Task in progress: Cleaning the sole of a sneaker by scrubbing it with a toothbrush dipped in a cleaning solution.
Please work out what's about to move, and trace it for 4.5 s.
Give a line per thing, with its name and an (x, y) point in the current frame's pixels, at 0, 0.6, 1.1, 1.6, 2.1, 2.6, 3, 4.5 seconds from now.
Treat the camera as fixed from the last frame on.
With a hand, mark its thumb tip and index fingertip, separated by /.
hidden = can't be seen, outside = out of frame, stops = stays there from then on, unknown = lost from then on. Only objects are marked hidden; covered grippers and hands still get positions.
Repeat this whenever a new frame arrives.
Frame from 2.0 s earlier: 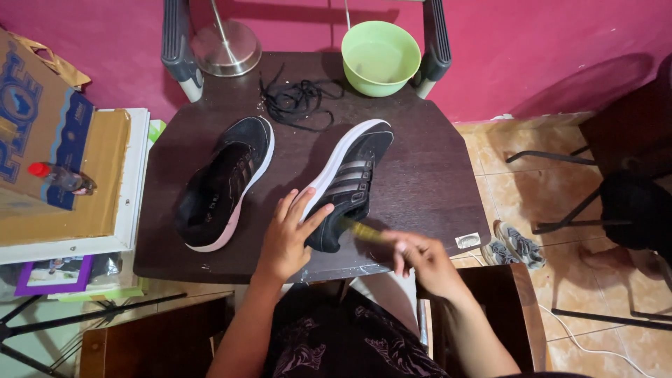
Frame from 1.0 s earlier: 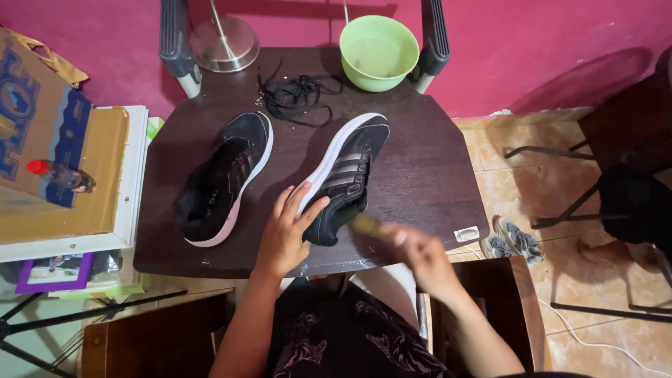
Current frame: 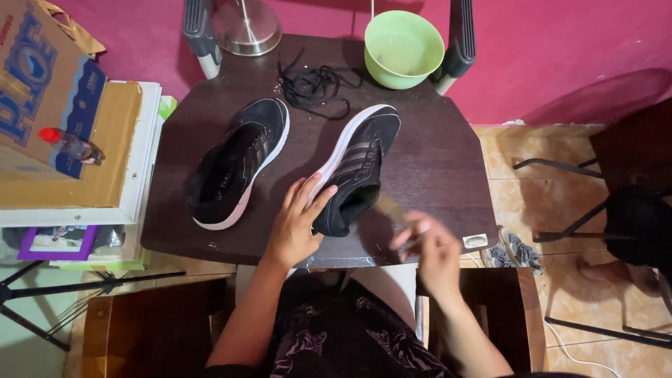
yellow toothbrush: (395, 212) (381, 207) (388, 190) (396, 185) (406, 198) (411, 195) (402, 194) (386, 225)
left hand: (315, 227)/(334, 188) (318, 226)/(330, 186) (327, 230)/(336, 190) (330, 232)/(335, 192) (325, 230)/(336, 191) (320, 223)/(335, 188) (322, 219)/(335, 187) (306, 218)/(335, 196)
right hand: (429, 223)/(408, 216) (406, 225)/(393, 209) (412, 203)/(397, 189) (426, 212)/(416, 195) (433, 202)/(416, 193) (440, 207)/(421, 198) (446, 205)/(425, 196) (415, 238)/(399, 246)

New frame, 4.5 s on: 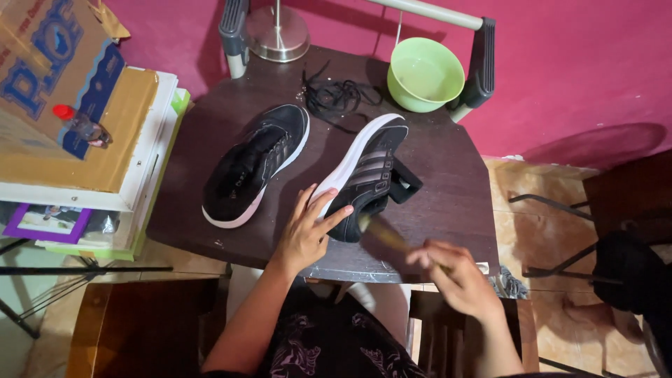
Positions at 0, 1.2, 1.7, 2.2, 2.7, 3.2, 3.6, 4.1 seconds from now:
black sneaker with white sole: (364, 177) (363, 177) (364, 177) (365, 178) (359, 180) (363, 199) (370, 205) (370, 206)
yellow toothbrush: (399, 243) (385, 248) (418, 204) (401, 213) (374, 231) (383, 234) (387, 233) (396, 240)
left hand: (316, 226)/(350, 208) (325, 224)/(350, 207) (327, 224)/(353, 209) (326, 226)/(355, 212) (335, 233)/(344, 213) (336, 253)/(351, 234) stops
right hand: (427, 259)/(409, 265) (417, 271)/(393, 264) (426, 221)/(421, 212) (399, 223)/(400, 226) (377, 268)/(364, 252) (401, 251)/(383, 233) (395, 256)/(387, 247) (408, 267)/(400, 252)

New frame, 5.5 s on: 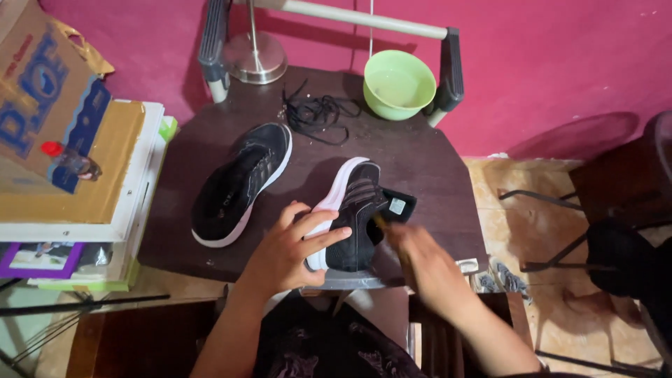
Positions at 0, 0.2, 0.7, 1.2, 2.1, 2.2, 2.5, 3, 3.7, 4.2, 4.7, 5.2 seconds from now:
yellow toothbrush: (384, 228) (390, 236) hidden hidden (365, 222) (366, 223) (377, 224) (392, 225) (399, 227) (404, 228) (417, 222) (409, 240)
left hand: (320, 265)/(348, 231) (320, 265)/(347, 231) (320, 265)/(346, 232) (316, 272)/(341, 232) (322, 269)/(332, 231) (322, 274)/(328, 242) (359, 289)/(336, 263) (356, 264)/(361, 252) (330, 243)/(323, 191) (331, 235)/(321, 193) stops
right hand: (398, 254)/(388, 238) (393, 235)/(383, 225) (393, 236)/(386, 227) (388, 239)/(379, 224) (387, 262)/(377, 256) (383, 253)/(376, 253) (390, 250)/(375, 245) (406, 236)/(394, 227) (414, 228)/(398, 219) (414, 232)/(401, 224) (438, 221)/(425, 215) (421, 247)/(405, 238)

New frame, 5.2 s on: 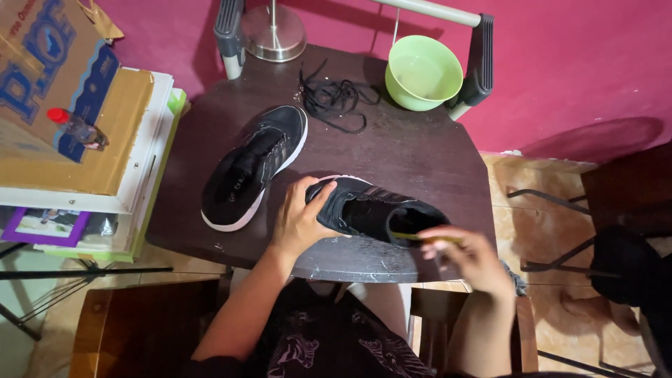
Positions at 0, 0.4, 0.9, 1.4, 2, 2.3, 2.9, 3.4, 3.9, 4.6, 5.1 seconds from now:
black sneaker with white sole: (376, 212) (377, 213) (376, 215) (373, 206) (375, 208) (379, 210) (381, 218) (374, 205) (370, 201) (369, 193) (369, 195)
yellow toothbrush: (424, 238) (423, 239) (418, 251) (511, 227) (472, 212) (451, 217) (411, 246) (409, 224) (395, 214) (380, 218) (377, 220)
left hand: (347, 223)/(334, 184) (346, 224)/(334, 184) (344, 225)/(333, 184) (338, 205)/(343, 187) (375, 201)/(382, 187) (376, 217)/(367, 185) (351, 254)/(328, 203) (344, 232)/(319, 182) (336, 223)/(313, 177) (306, 197)/(307, 174) (305, 197)/(309, 174)
right hand: (437, 246)/(421, 236) (442, 249)/(425, 236) (421, 259)/(403, 243) (532, 262)/(528, 250) (426, 237)/(446, 218) (399, 241)/(421, 228) (423, 277)/(410, 268) (416, 262)/(412, 236) (410, 249)/(408, 223) (402, 249)/(391, 240) (394, 249)/(386, 232)

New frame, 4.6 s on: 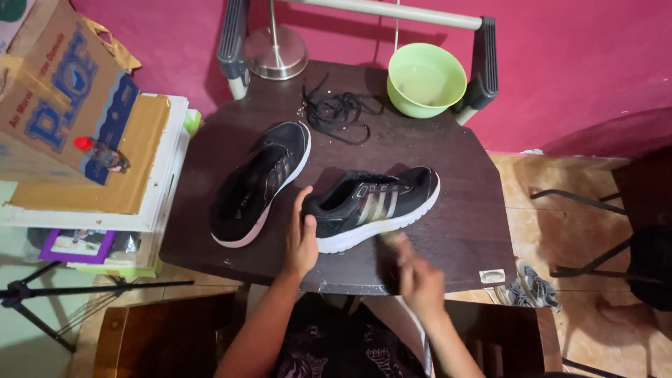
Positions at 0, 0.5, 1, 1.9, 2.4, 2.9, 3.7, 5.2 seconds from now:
black sneaker with white sole: (370, 207) (369, 210) (367, 212) (363, 206) (353, 198) (355, 198) (354, 198) (358, 207)
yellow toothbrush: (384, 231) (381, 233) (362, 245) (349, 261) (349, 263) (349, 266) (362, 255) (379, 232)
left hand: (307, 215)/(308, 190) (305, 214)/(310, 191) (303, 218)/(314, 194) (309, 229)/(321, 207) (297, 229)/(307, 224) (287, 238)/(315, 225) (275, 242)/(314, 224) (330, 239)/(307, 214)
right hand: (408, 263)/(396, 253) (399, 263)/(390, 246) (382, 271)/(388, 301) (379, 281)/(366, 272) (379, 282)/(366, 271) (387, 288)/(373, 278) (387, 280)/(377, 265) (402, 257)/(397, 258)

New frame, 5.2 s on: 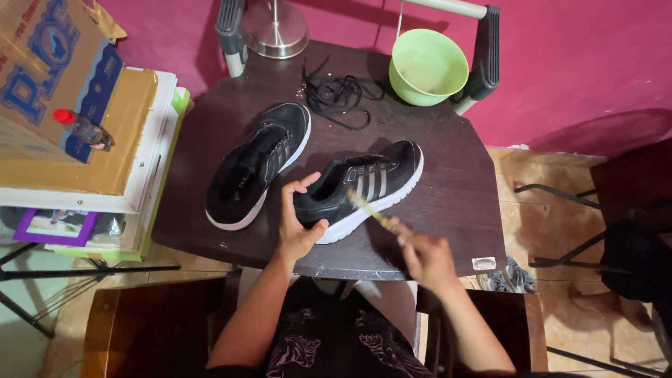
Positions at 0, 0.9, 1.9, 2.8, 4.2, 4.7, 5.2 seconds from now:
black sneaker with white sole: (359, 190) (360, 190) (364, 208) (361, 206) (358, 206) (358, 209) (359, 217)
yellow toothbrush: (378, 216) (422, 203) (436, 217) (407, 243) (408, 215) (385, 226) (401, 234)
left hand: (330, 221)/(307, 196) (327, 222)/(308, 194) (323, 226)/(332, 215) (358, 221)/(360, 191) (364, 220)/(361, 182) (372, 230)/(367, 211) (371, 240)/(370, 224)
right hand: (400, 241)/(394, 242) (438, 230)/(428, 226) (449, 248)/(446, 232) (425, 269)/(418, 255) (422, 244)/(413, 235) (409, 261)/(399, 241) (420, 270)/(411, 258)

